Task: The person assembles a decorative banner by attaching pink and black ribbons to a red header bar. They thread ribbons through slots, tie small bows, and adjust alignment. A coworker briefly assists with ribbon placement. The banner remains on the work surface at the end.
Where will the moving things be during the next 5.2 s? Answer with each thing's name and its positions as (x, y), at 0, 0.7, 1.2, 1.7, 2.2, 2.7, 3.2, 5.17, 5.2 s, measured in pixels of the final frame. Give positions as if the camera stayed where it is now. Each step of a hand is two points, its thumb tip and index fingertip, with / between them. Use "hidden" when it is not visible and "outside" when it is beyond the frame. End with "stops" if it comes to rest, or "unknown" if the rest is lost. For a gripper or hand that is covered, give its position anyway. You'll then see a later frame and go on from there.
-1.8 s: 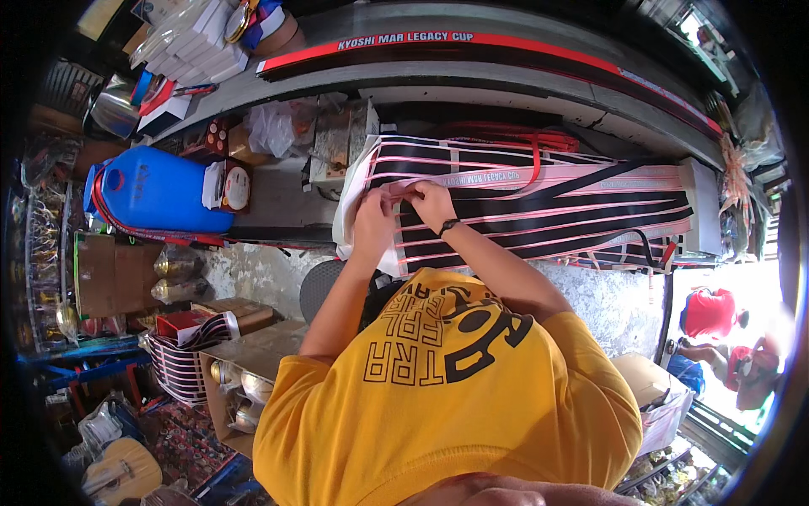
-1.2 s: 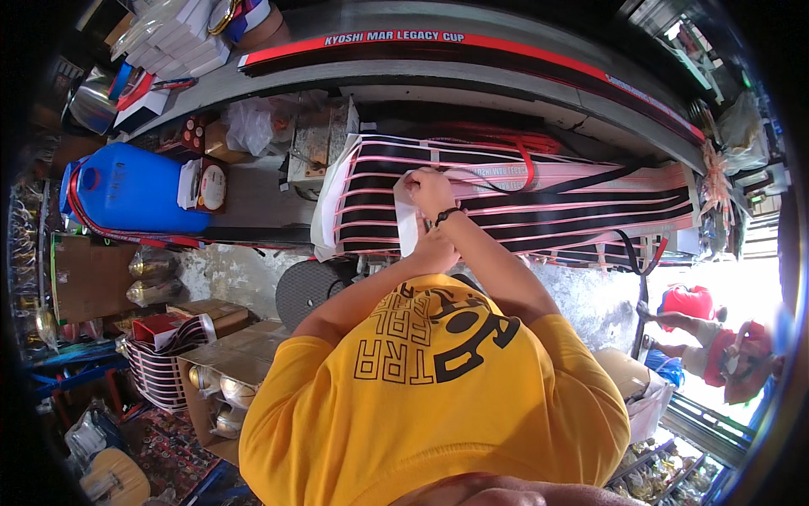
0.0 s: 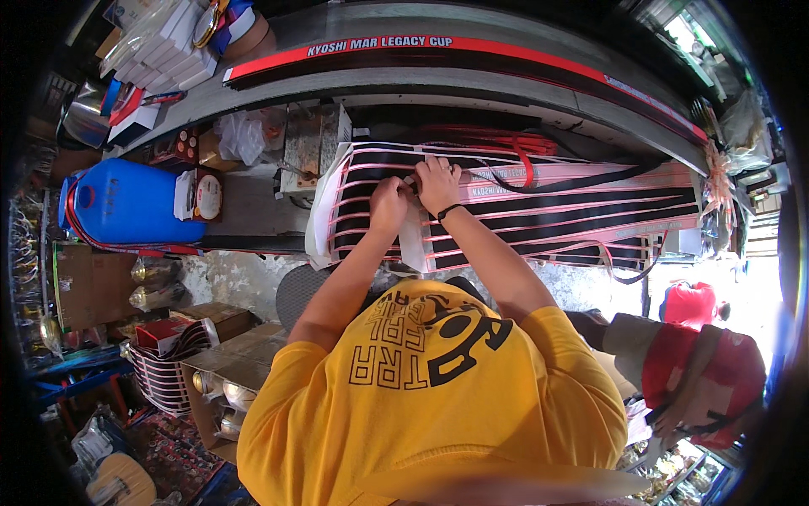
red and black printed lanyard ribbon: hidden hidden hidden (534, 257) (518, 268) (535, 244) (544, 258) (488, 291) (489, 294)
white and orange tape strip: hidden hidden hidden (419, 267) (416, 277) (410, 254) (421, 249) (419, 312) (421, 312)
left hand: (402, 190)/(403, 189) (407, 211)/(407, 208) (416, 249)/(415, 247) (412, 291)/(409, 289) (412, 300)/(407, 301) (406, 259)/(400, 260) (419, 267)/(414, 267) (413, 359)/(410, 360) (414, 360)/(411, 361)
right hand: (418, 179)/(418, 169) (415, 176)/(418, 166) (416, 175)/(417, 166) (416, 173)/(416, 165) (414, 165)/(418, 163) (437, 262)/(435, 240) (431, 210)/(430, 197) (424, 206)/(419, 198) (424, 207)/(419, 199)

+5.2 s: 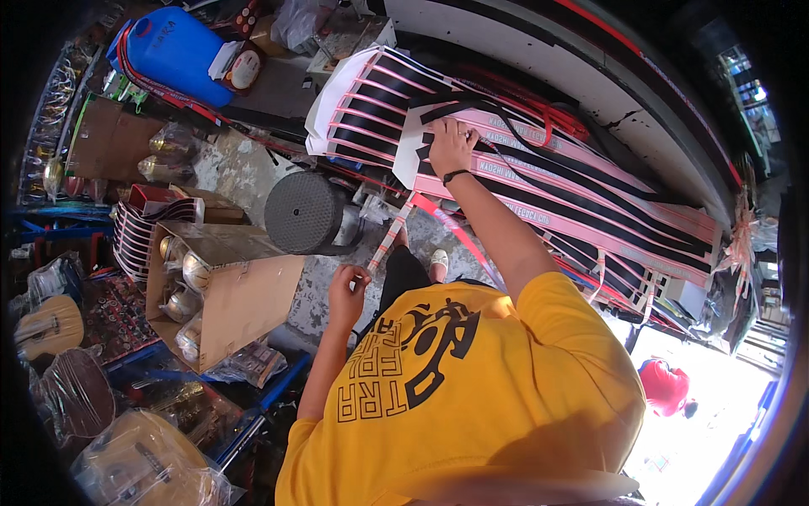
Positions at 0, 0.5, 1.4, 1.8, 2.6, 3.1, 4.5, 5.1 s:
red and black printed lanyard ribbon: (468, 240) (443, 212) (572, 212) (547, 186) (535, 174) (539, 163) stops
white and orange tape strip: (393, 233) (398, 230) (383, 212) (390, 209) (407, 224) (415, 224) (397, 218) (397, 231)
small dark thread snips: hidden hidden hidden hidden hidden hidden (322, 56) (433, 199)
left hand: (367, 280)/(363, 278) (375, 273)/(370, 268) (349, 237)/(347, 232) (362, 233)/(359, 227) (389, 251)/(383, 246) (395, 238)/(389, 234) (363, 246)/(354, 243) (365, 269)/(357, 267)
right hand: (436, 135)/(434, 126) (424, 213)/(428, 205) (617, 38)/(567, 40) unknown

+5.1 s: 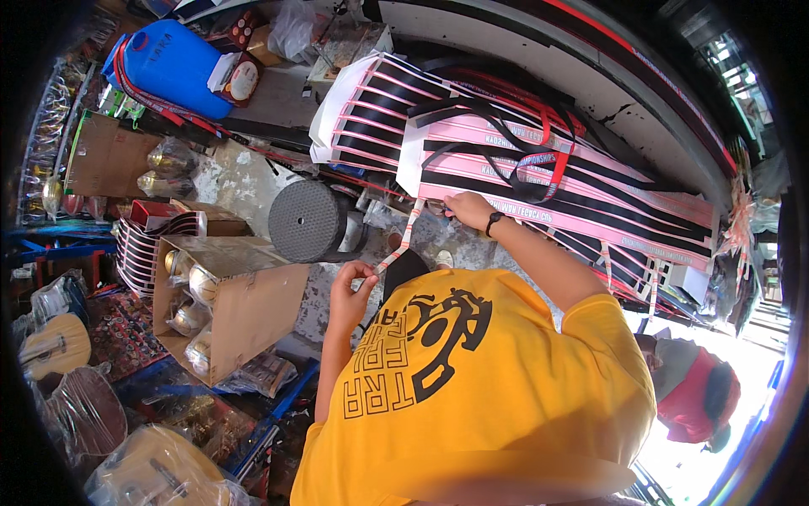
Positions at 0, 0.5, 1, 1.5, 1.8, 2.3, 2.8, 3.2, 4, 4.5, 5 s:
white and orange tape strip: (406, 239) (403, 242) (399, 241) (404, 252) (396, 274) (484, 267) (503, 272) (505, 272) (504, 270) (504, 277) (551, 284)
white and orange tape strip: (527, 245) (527, 245) (527, 245) (527, 245) (527, 245) (527, 245) (511, 232) (512, 233) (513, 233) (518, 248) (569, 270)
small dark thread snips: (439, 205) (430, 198) (429, 196) (428, 199) (432, 205) (537, 264) (528, 222) (523, 219) (518, 218) (521, 229) (593, 284)
left hand: (376, 278)/(369, 276) (378, 286)/(370, 285) (376, 288)/(368, 286) (375, 291)/(367, 289) (381, 284)/(373, 281) (511, 248)/(492, 244) (507, 244)/(500, 253) (508, 247)/(499, 255) (510, 248)/(502, 253) (511, 264)/(500, 263) (557, 289)/(549, 274)
right hand: (444, 199)/(451, 217) (434, 193)/(443, 203) (434, 195)/(442, 203) (432, 195)/(442, 201) (432, 208)/(443, 214) (543, 263)/(538, 273) (529, 226)/(536, 230) (527, 218)/(537, 225) (518, 216)/(528, 222) (524, 231)/(533, 235) (595, 286)/(597, 285)

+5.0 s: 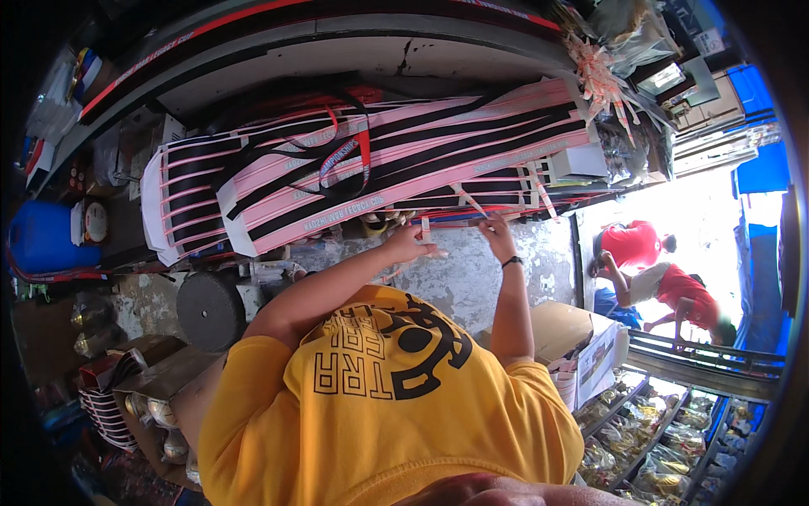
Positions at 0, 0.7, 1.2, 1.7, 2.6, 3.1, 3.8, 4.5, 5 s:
white and orange tape strip: (430, 249) (420, 236) (421, 251) (419, 258) (420, 259) (425, 251) (490, 243) (500, 228) (496, 229)
white and orange tape strip: (469, 200) (438, 209) (433, 217) (435, 218) (436, 217) (440, 232) (505, 216) hidden hidden
small dark thread snips: (478, 224) (426, 260) (460, 207) (451, 199) (449, 197) (472, 216) (539, 210) (512, 215) (521, 227)
left hand: (436, 251)/(424, 240) (413, 203)/(432, 213) (436, 227)/(436, 234) (445, 233)/(442, 241) (446, 234)/(441, 241) (442, 250)/(438, 249) (505, 238)/(503, 235) (511, 225)/(513, 219) (505, 234)/(501, 229)
right hand: (480, 224)/(484, 222) (437, 253)/(422, 254) (458, 204)/(466, 217) (449, 198)/(463, 204) (444, 195)/(461, 199) (475, 215)/(488, 219) (536, 212)/(539, 210) (523, 209)/(513, 215) (532, 216)/(524, 226)

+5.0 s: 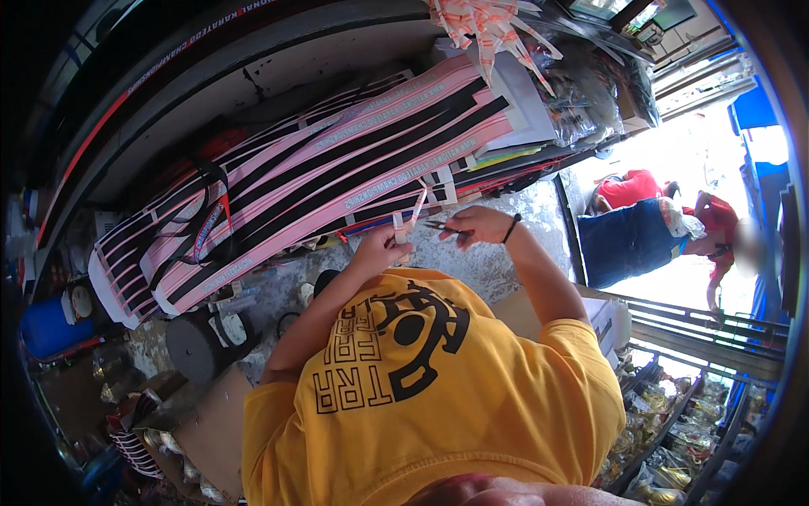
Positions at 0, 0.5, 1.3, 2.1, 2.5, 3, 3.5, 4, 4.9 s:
white and orange tape strip: (402, 240) (403, 246) (401, 244) (401, 243) (401, 243) (376, 241) (308, 83) (409, 96) (398, 89)
white and orange tape strip: (417, 207) (411, 211) (411, 208) (410, 208) (411, 206) (412, 205) (380, 8) hidden hidden
small dark thread snips: (442, 228) (435, 174) (431, 172) (431, 171) (432, 171) (433, 160) (390, 133) stops
left hand: (413, 246)/(412, 238) (414, 257)/(390, 259) (414, 260)/(390, 261) (413, 259)/(391, 259) (413, 259)/(391, 259) (386, 258)/(364, 256) (324, 100)/(321, 95) (399, 106)/(408, 87) (392, 70)/(392, 59)
right hand: (448, 215)/(443, 227) (434, 179)/(448, 181) (426, 177)/(442, 176) (426, 174)/(445, 172) (427, 175)/(443, 171) (430, 161)/(440, 160) (415, 85)/(407, 80) (436, 77)/(430, 38) (407, 109)/(423, 86)

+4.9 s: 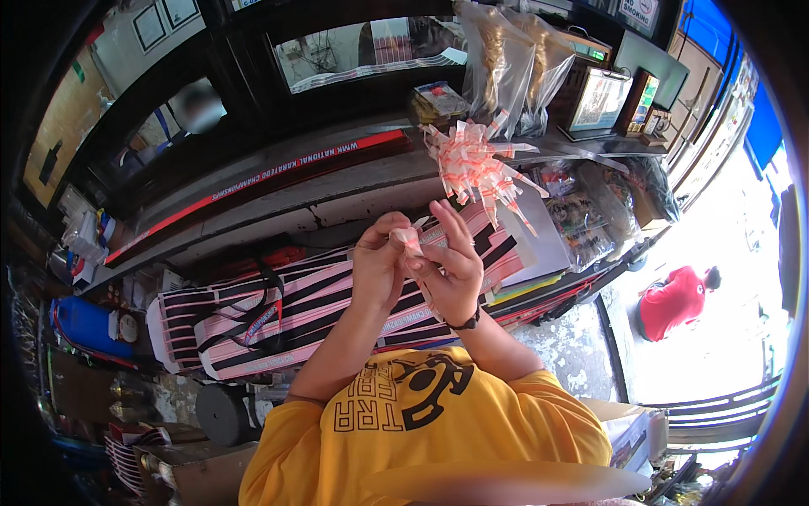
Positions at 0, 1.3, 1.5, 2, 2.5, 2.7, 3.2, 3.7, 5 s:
red and black printed lanyard ribbon: (265, 316) (265, 316) (265, 316) (265, 316) (265, 316) (265, 316) (265, 316) (268, 304) (278, 278)
white and orange tape strip: (408, 243) (419, 262) (406, 278) (442, 218) (477, 174) (488, 167) (490, 161) (468, 171) hidden
left hand: (399, 231)/(400, 221) (422, 269)/(423, 259) (395, 254)/(397, 245) (432, 299)/(426, 253) (430, 323)/(431, 302) (428, 332)/(431, 314) (315, 332)/(295, 316) (260, 326)/(256, 323) (259, 296)/(254, 279)
right hand: (409, 262)/(418, 245) (434, 268)/(422, 259) (417, 288)/(408, 262) (456, 215)/(461, 209) (483, 151)/(477, 151) (484, 147)/(474, 141) (485, 136)/(489, 129) (452, 121)/(459, 112) (306, 283)/(298, 268)

